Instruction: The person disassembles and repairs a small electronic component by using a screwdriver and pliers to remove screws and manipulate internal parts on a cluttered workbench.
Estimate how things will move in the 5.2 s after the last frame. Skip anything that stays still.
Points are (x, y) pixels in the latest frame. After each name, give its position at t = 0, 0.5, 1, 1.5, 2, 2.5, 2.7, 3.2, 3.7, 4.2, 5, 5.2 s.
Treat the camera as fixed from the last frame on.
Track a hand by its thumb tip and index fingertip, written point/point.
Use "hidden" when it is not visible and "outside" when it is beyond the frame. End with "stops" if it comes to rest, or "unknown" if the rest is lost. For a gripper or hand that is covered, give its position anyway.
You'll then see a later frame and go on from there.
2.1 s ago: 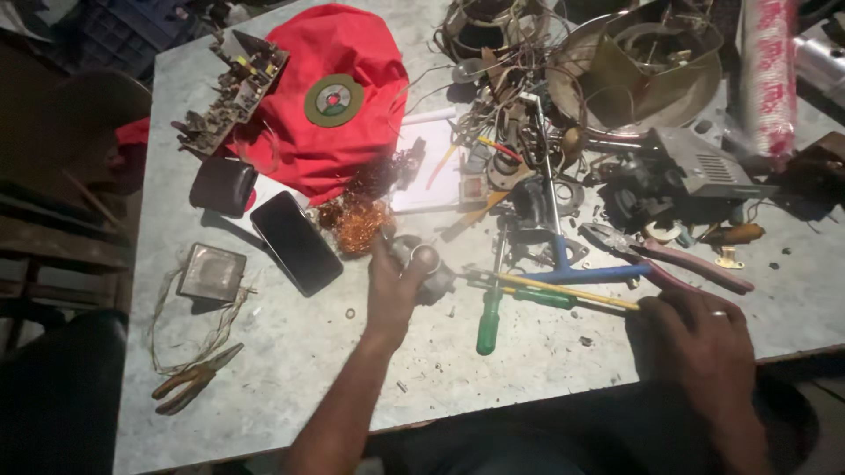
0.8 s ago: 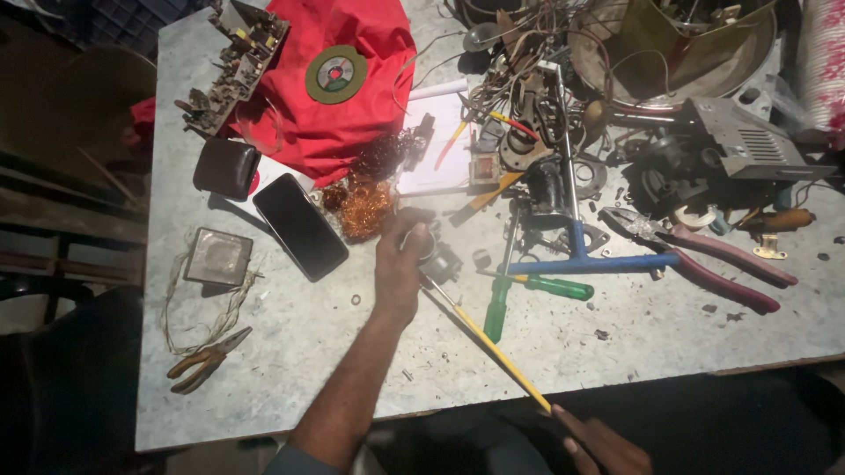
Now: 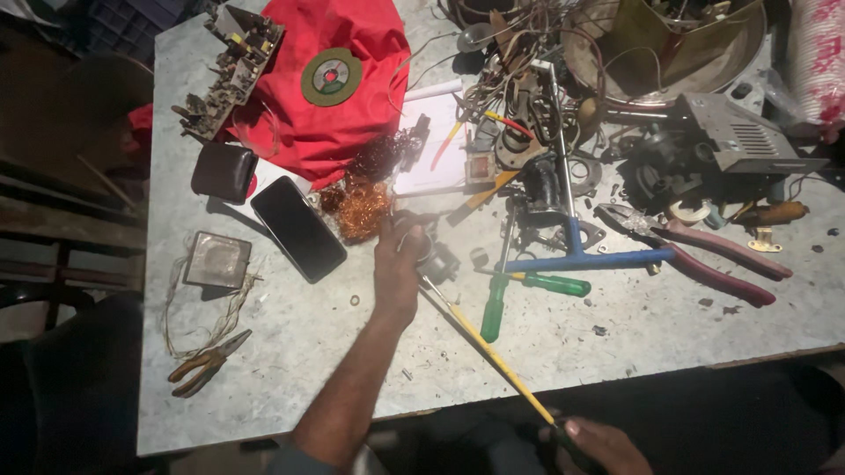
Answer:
grey metal carburetor body: (426, 255) (426, 256) (435, 247) (452, 246) (459, 246) (461, 239) (459, 239) stops
long yellow-shaft screwdriver with green handle: (528, 396) (543, 389) (605, 357) (616, 337) (623, 317) (627, 306) (623, 304) (618, 296) (617, 287) (611, 282) (667, 235) (667, 235)
left hand: (417, 229)/(427, 217) (413, 230)/(432, 221) (423, 234)/(437, 216) (452, 251)/(445, 215) (463, 256)/(460, 218) (472, 278)/(457, 213) (473, 273)/(456, 211) (471, 274)/(455, 214) (470, 275)/(452, 214) stops
right hand: (573, 422)/(556, 426) (578, 431)/(590, 405) (649, 401)/(648, 365) (647, 366)/(655, 341) (654, 346)/(660, 323) (648, 329)/(659, 310) (646, 324)/(652, 304) (638, 314)/(643, 290) (640, 306)/(642, 274) (641, 303)/(635, 266) (567, 249)/(552, 229) (492, 271)/(485, 252)

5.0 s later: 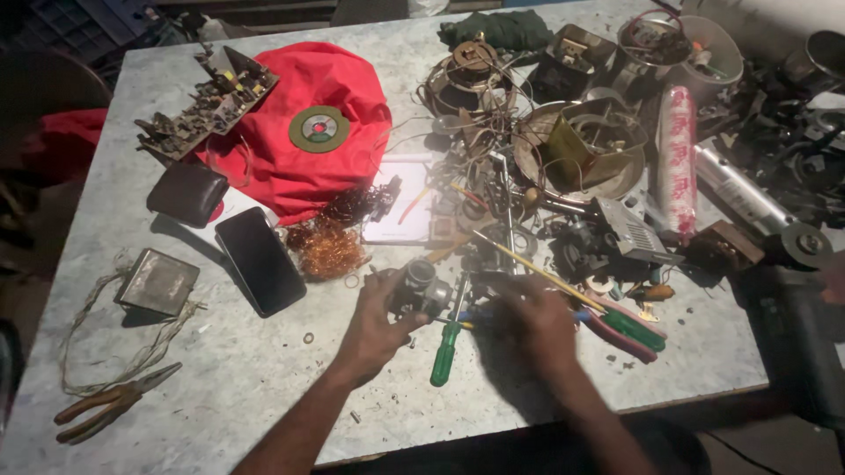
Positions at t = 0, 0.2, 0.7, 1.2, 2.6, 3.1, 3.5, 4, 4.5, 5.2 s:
grey metal carburetor body: (419, 288) (417, 288) (417, 287) (402, 284) (399, 316) (422, 299) (433, 301) (416, 281) (408, 277) (419, 274)
left hand: (430, 318)/(417, 265) (429, 321)/(417, 267) (410, 300)/(410, 269) (373, 281)/(405, 254) (397, 316)/(398, 288) (409, 310)/(382, 255) (455, 340)/(434, 254) (423, 296)/(431, 270) (421, 314)/(402, 258) (440, 299)/(408, 256)
right hand: (504, 302)/(494, 284) (445, 315)/(441, 297) (493, 298)/(484, 274) (454, 326)/(464, 292) (412, 356)/(428, 314) (448, 313)/(465, 286) (464, 298)/(455, 295) (506, 313)/(496, 299) (566, 303)/(572, 283) (615, 324)/(611, 302)

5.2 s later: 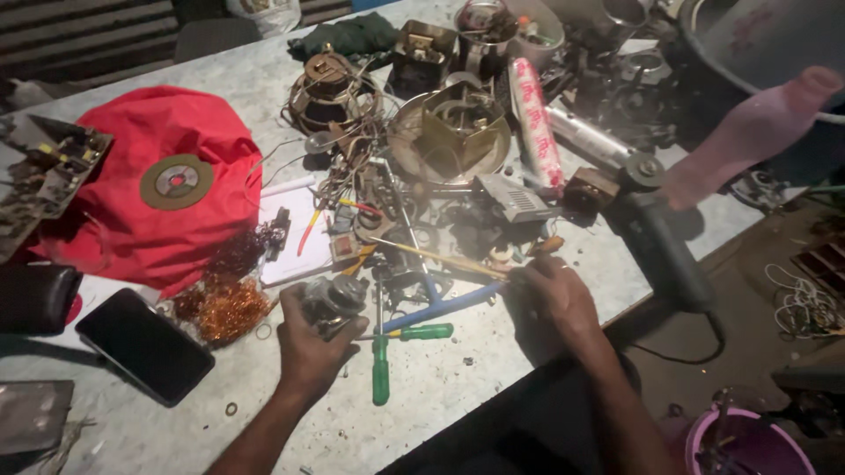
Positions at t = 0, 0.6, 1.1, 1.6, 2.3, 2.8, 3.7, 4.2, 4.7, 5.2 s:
grey metal carburetor body: (333, 303) (335, 298) (332, 301) (331, 306) (331, 308) (333, 316) (327, 314) (306, 309) (320, 311) (328, 317)
yellow plastic float: hidden hidden hidden hidden hidden hidden (343, 302) (323, 302) (332, 312) (338, 320)
long yellow-shaft screwdriver with green handle: (482, 269) (482, 269) (465, 257) (436, 376) stops
pink-handled pliers: (512, 274) (515, 272) (515, 243) (504, 225) (429, 295) (415, 296) (460, 297) (485, 288) (487, 280) (492, 278)
left hand: (363, 322)/(316, 289) (366, 319)/(317, 276) (362, 319)/(314, 285) (362, 326)/(317, 290) (362, 330)/(319, 297) (360, 330)/(312, 296) (357, 335)/(305, 293) (342, 335)/(294, 276) (341, 341)/(309, 281) (347, 340)/(316, 295)
right hand: (529, 288)/(521, 269) (533, 292)/(533, 264) (520, 260)/(536, 248) (565, 224)/(544, 199) (454, 317)/(452, 283) (436, 311)/(439, 294) (467, 295)/(477, 281) (501, 317)/(500, 277) (497, 308)/(512, 272) (504, 306)/(519, 278)

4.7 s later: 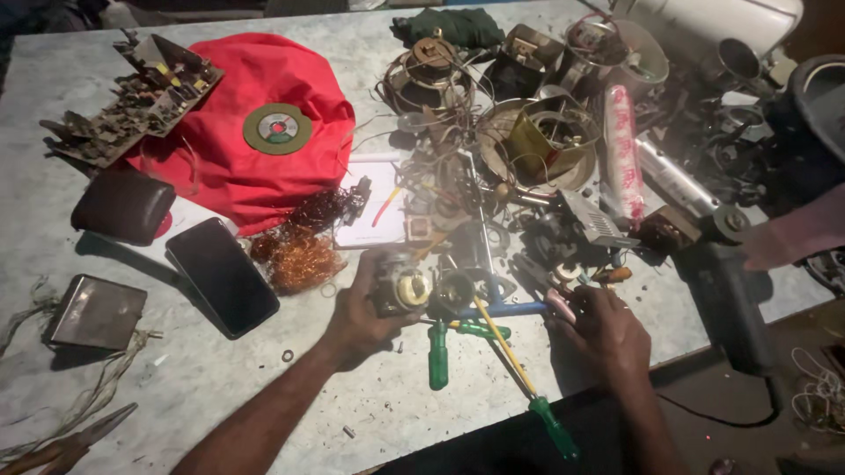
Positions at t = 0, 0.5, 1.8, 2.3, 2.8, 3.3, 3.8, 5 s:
grey metal carburetor body: (403, 285) (400, 293) (401, 288) (410, 282) (412, 289) (415, 307) (418, 319) (434, 338)
yellow plastic float: (413, 289) (409, 298) (407, 289) (413, 282) (401, 284) (411, 308) (417, 323) (440, 343)
pink-handled pliers: (552, 296) (555, 295) (557, 289) (562, 291) (561, 297) (637, 335) (473, 398) (483, 396)
left hand: (417, 318)/(397, 255) (414, 318)/(393, 269) (424, 315)/(393, 264) (418, 321)/(405, 245) (421, 327)/(423, 264) (425, 343)/(428, 271) (438, 366)/(431, 295) (458, 378)/(445, 313)
right hand: (555, 324)/(578, 294) (560, 325)/(580, 302) (551, 337)/(573, 298) (560, 344)/(586, 309) (572, 330)/(583, 299) (592, 360)/(589, 336) (467, 436)/(466, 423) (476, 420)/(488, 413)

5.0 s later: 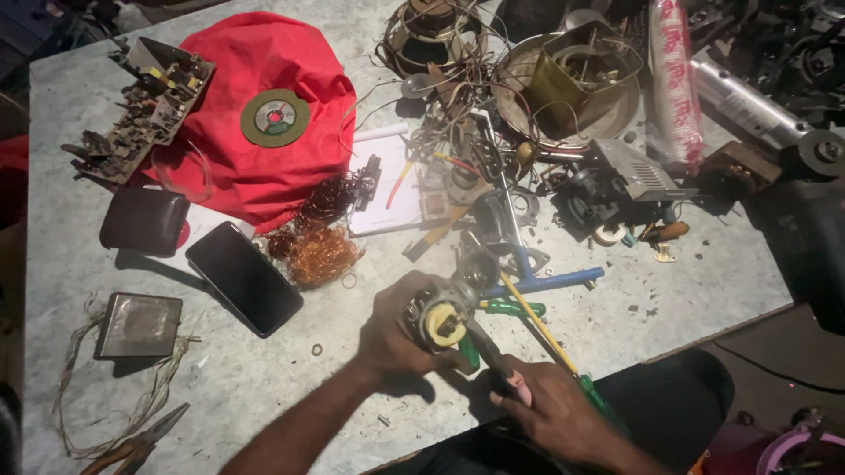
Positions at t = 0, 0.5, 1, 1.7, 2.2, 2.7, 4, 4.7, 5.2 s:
grey metal carburetor body: (438, 319) (364, 257) (395, 273) (414, 288) (421, 289) (424, 289) (432, 309) (429, 293) (412, 286)
yellow plastic float: (445, 325) (361, 259) (392, 274) (416, 289) (424, 293) (432, 292) (450, 315) (544, 277) (607, 251)
pink-handled pliers: (503, 369) (510, 380) (555, 309) (496, 350) (556, 287) (562, 279) stops
left hand: (466, 361)/(449, 292) (407, 283)/(360, 246) (418, 288)/(387, 264) (436, 322)/(414, 270) (452, 323)/(419, 267) (455, 317)/(422, 265) (459, 330)/(439, 284) (448, 316)/(427, 277) (441, 307)/(410, 268)
right hand: (496, 395)/(510, 386) (495, 405)/(506, 398) (542, 333)/(530, 336) (495, 399)/(487, 392) (550, 315)/(568, 280) (559, 305)/(576, 276) (476, 331)/(460, 293) (552, 270)/(561, 229) (597, 296)/(606, 259)

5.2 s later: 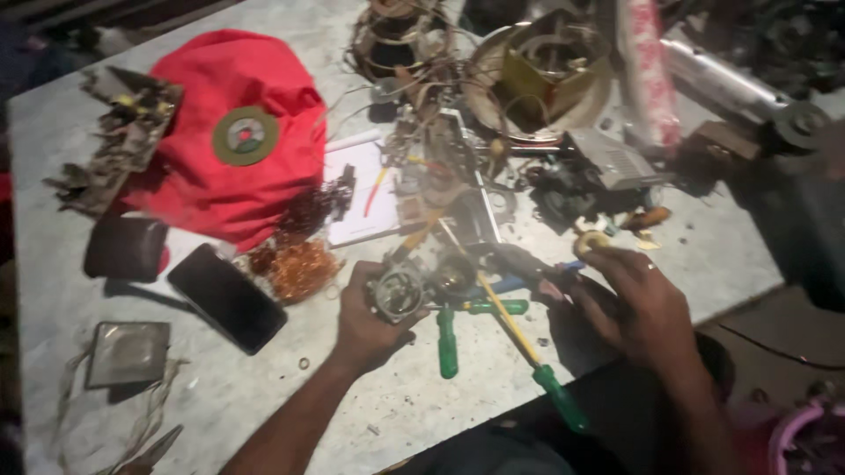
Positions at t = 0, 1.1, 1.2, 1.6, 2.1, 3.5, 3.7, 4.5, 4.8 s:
grey metal carburetor body: (397, 293) (400, 288) (400, 289) (407, 296) (414, 293) (385, 303) (385, 306) (377, 313) (379, 315)
long yellow-shaft screwdriver with green handle: (531, 354) (531, 354) (531, 354) (531, 354) (531, 354) (528, 328) (526, 317) (517, 311) (517, 311)
short green-handled screwdriver: (446, 334) (446, 334) (446, 334) (446, 334) (446, 334) (446, 334) (446, 334) (451, 350) (457, 393)
left hand: (427, 313)/(394, 275) (423, 301)/(391, 270) (424, 302)/(394, 270) (431, 315)/(400, 277) (436, 320)/(402, 271) (386, 322)/(378, 283) (384, 327)/(376, 286) (399, 327)/(372, 292) (409, 333)/(377, 299)
right hand: (583, 291)/(589, 253) (559, 308)/(569, 264) (558, 309)/(569, 264) (557, 311)/(570, 265) (561, 315)/(575, 267) (531, 356)/(542, 334) (531, 340)/(540, 323) (450, 379)/(456, 357) (476, 413)/(466, 376)

